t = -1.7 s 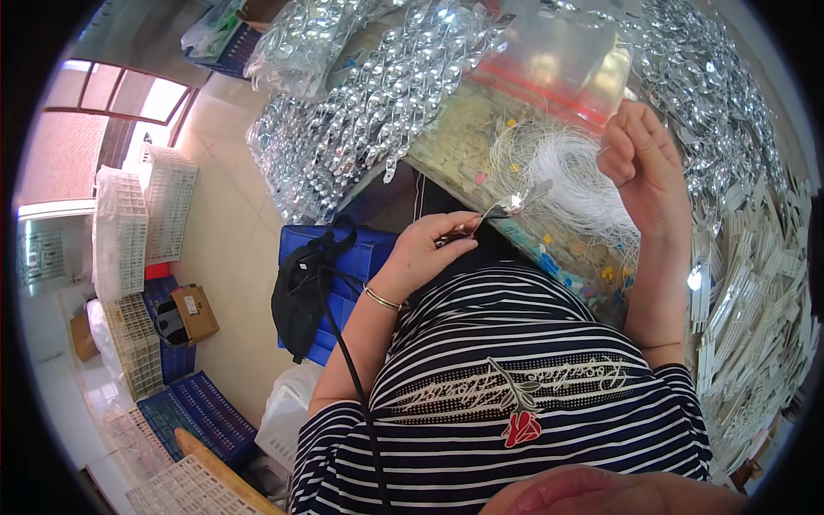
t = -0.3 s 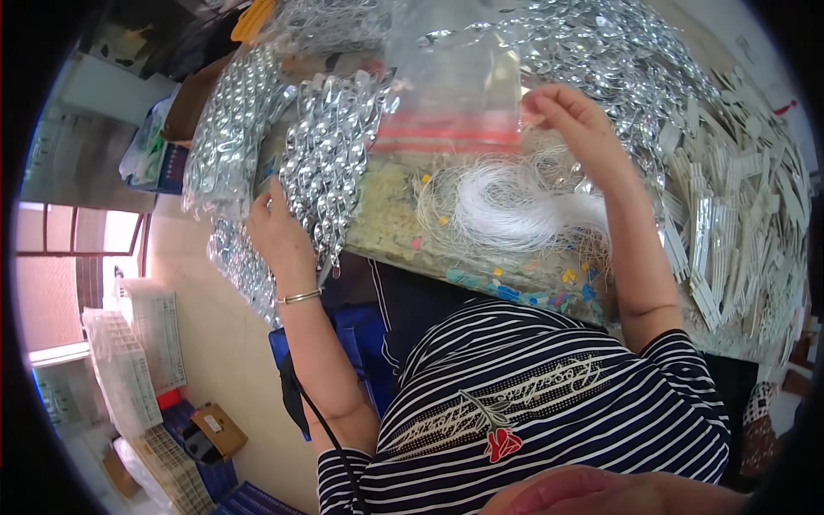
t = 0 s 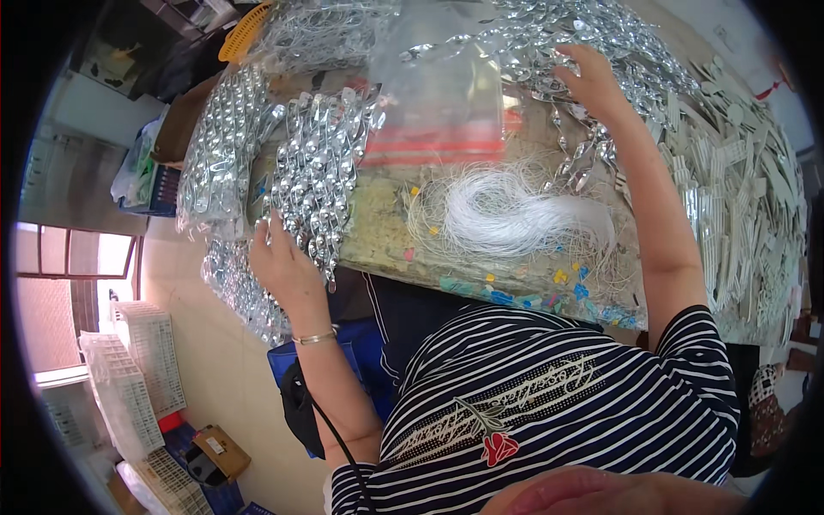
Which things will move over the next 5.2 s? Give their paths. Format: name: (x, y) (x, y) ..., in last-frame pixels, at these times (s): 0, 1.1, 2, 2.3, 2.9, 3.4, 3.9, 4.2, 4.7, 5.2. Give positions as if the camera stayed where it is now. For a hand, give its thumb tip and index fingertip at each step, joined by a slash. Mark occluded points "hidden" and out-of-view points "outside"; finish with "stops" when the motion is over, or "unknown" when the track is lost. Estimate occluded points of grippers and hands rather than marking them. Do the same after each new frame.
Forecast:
twisted silver metal strip: hidden (458, 222) (409, 262) (406, 263) (405, 258) (406, 255) (406, 257) (409, 257) (409, 258) (424, 259)
thin white string: hidden hidden hidden (439, 157) (413, 243) (418, 242) (418, 244) (419, 245) (418, 244) (424, 239)
left hand: (286, 238)/(275, 213) (346, 283)/(323, 257) (410, 285)/(409, 257) (408, 285)/(402, 253) (408, 282)/(398, 247) (413, 282)/(402, 243) (415, 283)/(404, 248) (416, 283)/(407, 249) (416, 283)/(407, 249) (426, 283)/(416, 248)
right hand: (556, 68)/(555, 51) (515, 84)/(460, 83) (438, 149)/(445, 141) (438, 143)/(443, 139) (425, 245)/(424, 247) (431, 253)/(434, 253) (431, 256)/(433, 255) (431, 255)/(433, 254) stops

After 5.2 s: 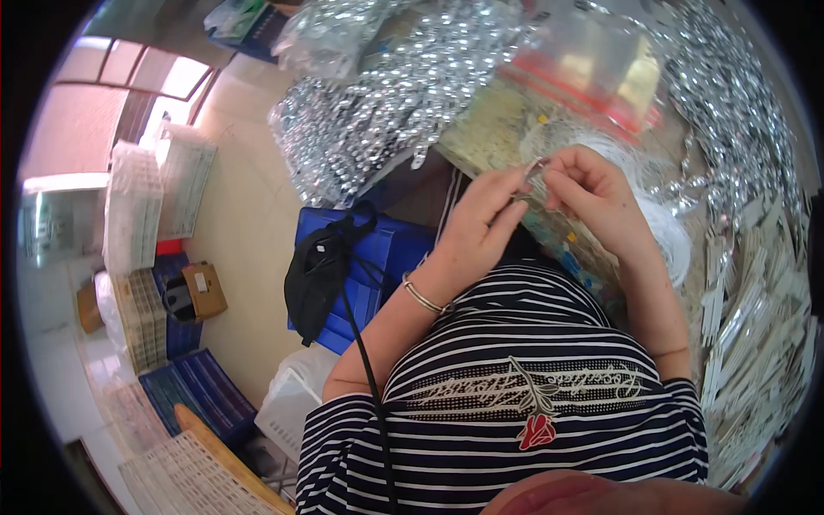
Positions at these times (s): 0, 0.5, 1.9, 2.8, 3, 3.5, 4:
twisted silver metal strip: (529, 184) (518, 201) (500, 198) (501, 208) (504, 208) (507, 216) (529, 214)
thin white string: (542, 165) (537, 177) (530, 163) (528, 176) (529, 175) (535, 179) (537, 187)
left hand: (518, 208)/(528, 169) (523, 225)/(527, 160) (499, 219)/(513, 167) (508, 225)/(516, 168) (509, 226)/(519, 173) (509, 231)/(527, 182) (524, 227)/(537, 193)
right hand: (546, 178)/(544, 177) (546, 181)/(545, 182) (544, 181)/(539, 160) (541, 187)/(535, 187) (541, 186)/(535, 186) (546, 177)/(536, 174) (550, 182)/(537, 187)

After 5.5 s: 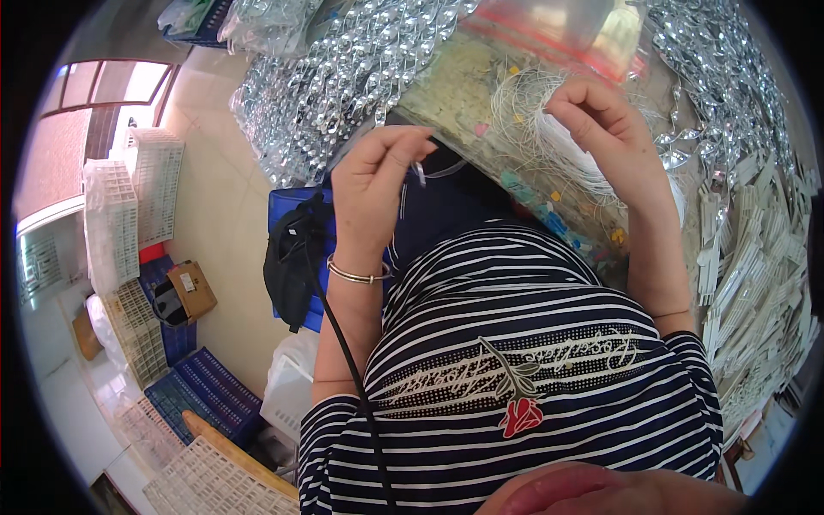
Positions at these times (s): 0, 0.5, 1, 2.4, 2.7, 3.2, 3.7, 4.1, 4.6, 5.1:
twisted silver metal strip: (420, 173) (419, 151) (418, 152) (424, 142) (424, 146) (423, 149) (422, 150) (423, 154) (418, 148) (417, 148)
thin white string: (489, 121) (523, 149) (537, 148) (540, 146) (534, 149) (534, 159) (530, 160) (532, 164) (524, 141) (523, 137)
left hand: (408, 137)/(418, 129) (506, 165)/(516, 158) (521, 157)/(531, 154) (523, 165)/(531, 166) (521, 164)/(530, 170) (528, 177)/(531, 183) (523, 178)/(528, 186) (527, 186)/(533, 190) (517, 156)/(521, 146) (500, 149)/(509, 140)
right hand: (557, 114)/(552, 111) (539, 147)/(537, 143) (544, 137)/(543, 133) (555, 113)/(542, 107) (543, 131)/(531, 127) (534, 146)/(526, 140) (533, 148)/(522, 140) (533, 144)/(528, 142) (537, 133)/(530, 136) (554, 118)/(530, 125)

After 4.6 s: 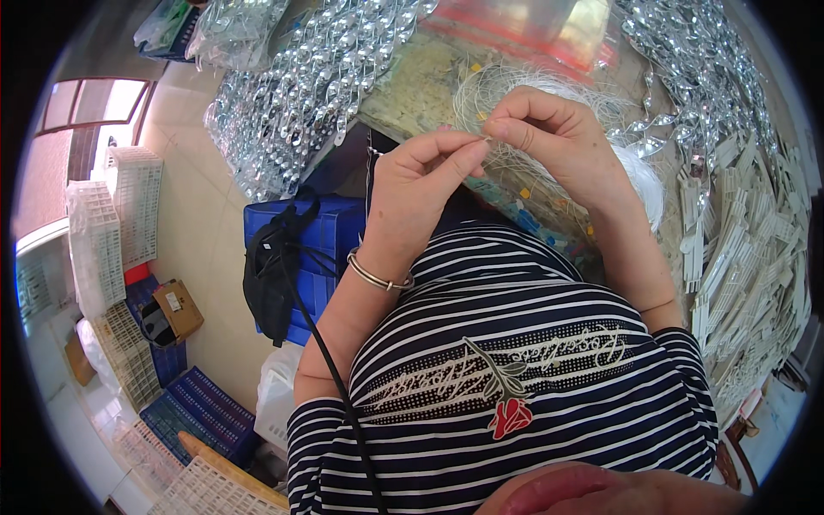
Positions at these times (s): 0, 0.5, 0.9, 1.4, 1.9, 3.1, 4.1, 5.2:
thin white string: (487, 138) (485, 133) (482, 136) (483, 141) (472, 140) (490, 129) (462, 135) (470, 136)
left hand: (480, 154)/(484, 143) (461, 148)/(471, 138) (457, 151)/(468, 141) (465, 157)/(473, 147) (453, 151)/(461, 138) (453, 153)/(452, 140) (453, 144)/(461, 136) (456, 150)/(456, 143)
right hand: (500, 129)/(493, 132) (515, 112)/(492, 121) (507, 127)/(484, 128) (501, 139)/(488, 135) (488, 155)/(475, 126) (531, 104)/(521, 117) (482, 162)/(479, 157) (497, 141)/(488, 132)

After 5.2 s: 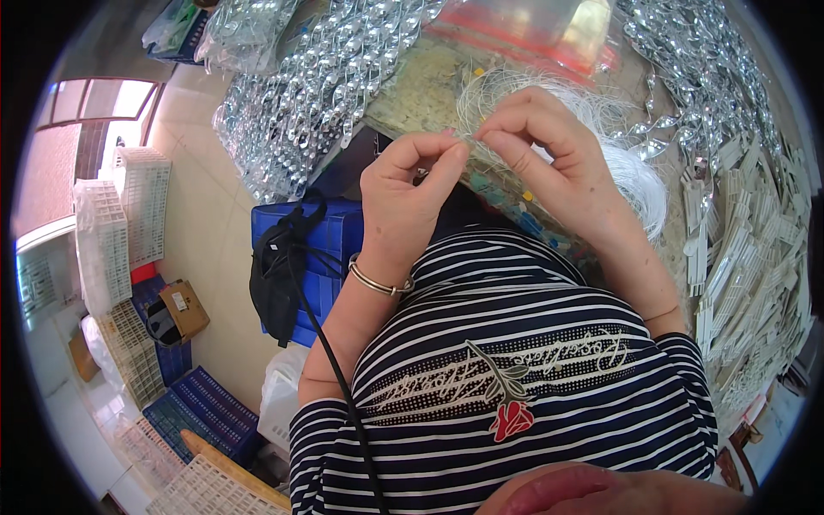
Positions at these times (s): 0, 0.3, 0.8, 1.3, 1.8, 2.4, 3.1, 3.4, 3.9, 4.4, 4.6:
twisted silver metal strip: (381, 152) (382, 156) (385, 156) (381, 157) (380, 159) (381, 159) (382, 161) (383, 163) (384, 164) (474, 183) (461, 179)
thin white string: (472, 139) (471, 143) (477, 145) (469, 148) (483, 142) (488, 151) (491, 136) (495, 138) (509, 148) (577, 143) (577, 132)
left hand: (460, 153)/(459, 145) (467, 160)/(464, 151) (468, 159)/(471, 152) (463, 159)/(463, 152) (470, 158)/(469, 147) (472, 166)/(472, 159) (472, 163)/(476, 148) (475, 166)/(481, 148) (480, 183)/(487, 171) (462, 195)/(465, 176) (450, 207)/(448, 184)
right hand: (499, 143)/(490, 134) (494, 152)/(486, 141) (493, 153)/(496, 143) (483, 153)/(483, 148) (493, 133)/(487, 135) (515, 115)/(510, 124) (517, 107)/(508, 114) (512, 117)/(505, 122) (545, 93)/(538, 101) (650, 76)/(640, 74) (677, 82)/(667, 80)

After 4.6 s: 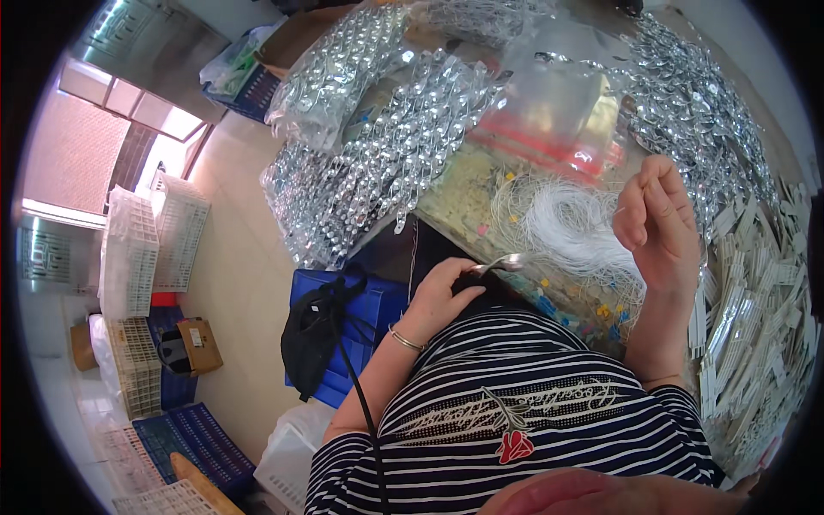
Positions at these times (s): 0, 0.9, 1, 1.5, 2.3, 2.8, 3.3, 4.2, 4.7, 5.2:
twisted silver metal strip: (489, 267) (366, 111) (379, 97) hidden hidden hidden hidden hidden hidden hidden
twisted silver metal strip: hidden hidden hidden hidden (626, 150) (462, 127) (452, 214) (457, 208) (460, 205) (425, 203)
thin white string: hidden hidden hidden hidden hidden hidden hidden (513, 171) (496, 204) (471, 220)
left hand: (479, 290)/(479, 270) (349, 169)/(348, 145) (353, 160)/(354, 134) (379, 186)/(370, 160) (429, 208)/(421, 181) (480, 169)/(463, 115) (448, 233)/(459, 218) (471, 227)/(471, 200) (494, 225)/(490, 206) (461, 216)/(456, 218)
right hand: (655, 179)/(647, 179) (625, 166)/(608, 157) (635, 157)/(620, 149) (620, 103)/(621, 94) outside (491, 85)/(481, 86) (507, 167)/(515, 160) (526, 163)/(499, 161) (507, 180)/(480, 177) (487, 223)/(478, 219)

